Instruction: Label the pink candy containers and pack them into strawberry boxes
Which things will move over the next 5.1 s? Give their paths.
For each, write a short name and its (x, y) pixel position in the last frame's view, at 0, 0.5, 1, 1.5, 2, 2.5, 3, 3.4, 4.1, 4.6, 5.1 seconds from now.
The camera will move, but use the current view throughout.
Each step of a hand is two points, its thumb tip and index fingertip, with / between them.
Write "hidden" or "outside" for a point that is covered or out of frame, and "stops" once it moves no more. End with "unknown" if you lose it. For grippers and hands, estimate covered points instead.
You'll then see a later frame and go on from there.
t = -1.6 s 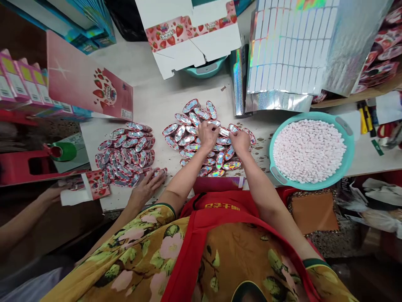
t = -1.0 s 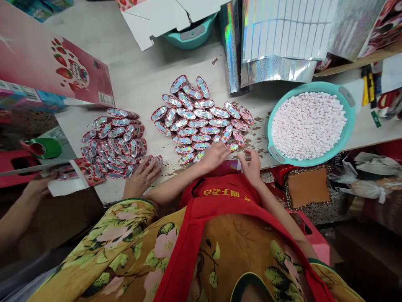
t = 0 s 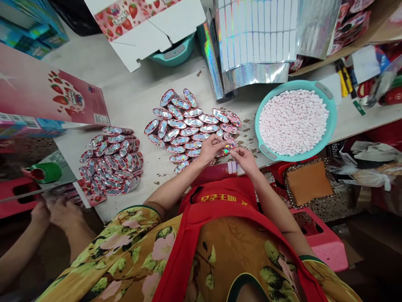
left hand: (229, 142)/(222, 143) (227, 111)/(229, 111) (227, 110)/(228, 112) (226, 107)/(227, 106) (225, 171)/(228, 167) (228, 154)/(221, 153) (224, 130)/(223, 131) (222, 124)/(222, 125) (220, 167)/(222, 164) (222, 176)/(222, 180) (226, 151)/(219, 150)
right hand: (230, 151)/(232, 154) (239, 121)/(238, 128) (240, 122)/(240, 124) (238, 132)/(242, 128) (233, 161)/(234, 165) (241, 152)/(233, 153) (235, 136)/(234, 140) (237, 130)/(237, 133) (228, 163)/(227, 163) (228, 161)/(227, 162) (227, 158)/(228, 158)

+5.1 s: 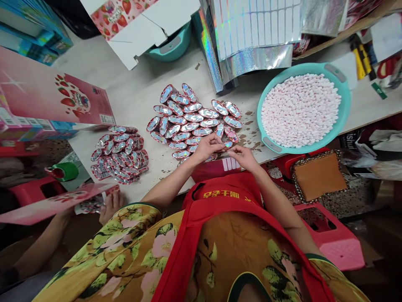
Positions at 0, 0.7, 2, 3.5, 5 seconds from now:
bunch of pink candy containers: (192, 122) (192, 122) (191, 126) (157, 148) (152, 145)
small holographic sheet with a few labels: (217, 168) (217, 168) (217, 168) (217, 168) (235, 155)
left hand: (226, 145)/(220, 144) (226, 127)/(227, 129) (224, 120)/(220, 114) (168, 102)/(159, 94) (205, 163)/(210, 153)
right hand: (228, 152)/(230, 152) (235, 137)/(236, 145) (220, 155)/(223, 119) (221, 161)/(220, 152) (258, 156)/(255, 161)

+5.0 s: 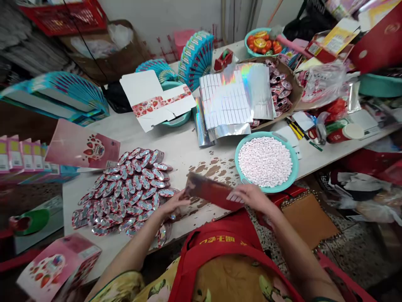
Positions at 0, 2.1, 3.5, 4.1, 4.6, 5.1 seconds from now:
small holographic sheet with a few labels: (215, 192) hidden outside (242, 93) (237, 65) (238, 114)
large holographic sheets of white labels: (225, 99) hidden (279, 47) (224, 100) (236, 84) (225, 105)
bare holographic backing sheets: (220, 130) (220, 130) (222, 115) (227, 125) (226, 122) (230, 133)
left hand: (191, 201)/(196, 192) (168, 117)/(173, 128) (244, 139)/(240, 124) (201, 128)/(203, 131) (212, 122)/(212, 124) (205, 116)/(210, 121)

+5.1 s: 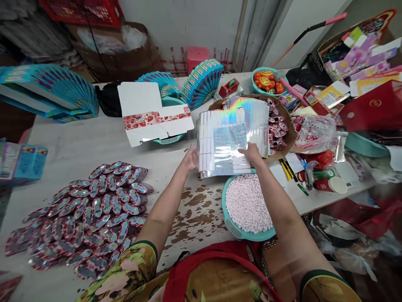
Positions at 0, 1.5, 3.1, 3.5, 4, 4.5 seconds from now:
small holographic sheet with a few labels: (231, 149) (259, 135) (193, 191) (190, 198) (193, 215) (200, 232)
large holographic sheets of white labels: (220, 141) (245, 127) (173, 185) (175, 182) (185, 196) (196, 210)
bare holographic backing sheets: (221, 164) (245, 149) hidden hidden hidden hidden
left hand: (198, 144)/(202, 149) (239, 119)/(236, 121) unknown
right hand: (237, 150)/(242, 146) (265, 135)/(266, 133) (201, 198)/(202, 197) (197, 205)/(198, 203) (203, 216)/(205, 204) (223, 242)/(217, 218)

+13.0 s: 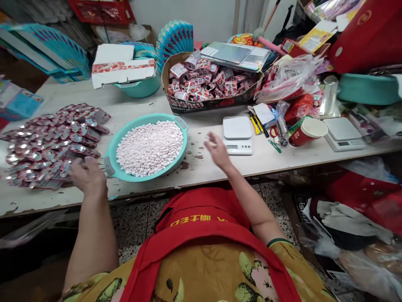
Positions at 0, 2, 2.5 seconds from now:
left hand: (119, 144)/(123, 144) (172, 156)/(164, 134) (170, 153)/(165, 133)

